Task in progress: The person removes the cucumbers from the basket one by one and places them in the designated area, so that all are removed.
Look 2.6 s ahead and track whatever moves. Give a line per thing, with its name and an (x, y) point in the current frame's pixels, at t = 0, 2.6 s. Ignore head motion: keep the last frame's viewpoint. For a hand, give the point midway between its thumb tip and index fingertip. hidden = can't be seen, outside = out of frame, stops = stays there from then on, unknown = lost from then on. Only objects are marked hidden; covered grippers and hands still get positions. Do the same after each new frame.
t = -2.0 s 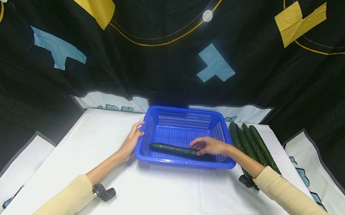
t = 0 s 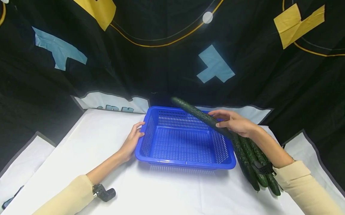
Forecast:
dark green cucumber: (204, 117) (275, 156)

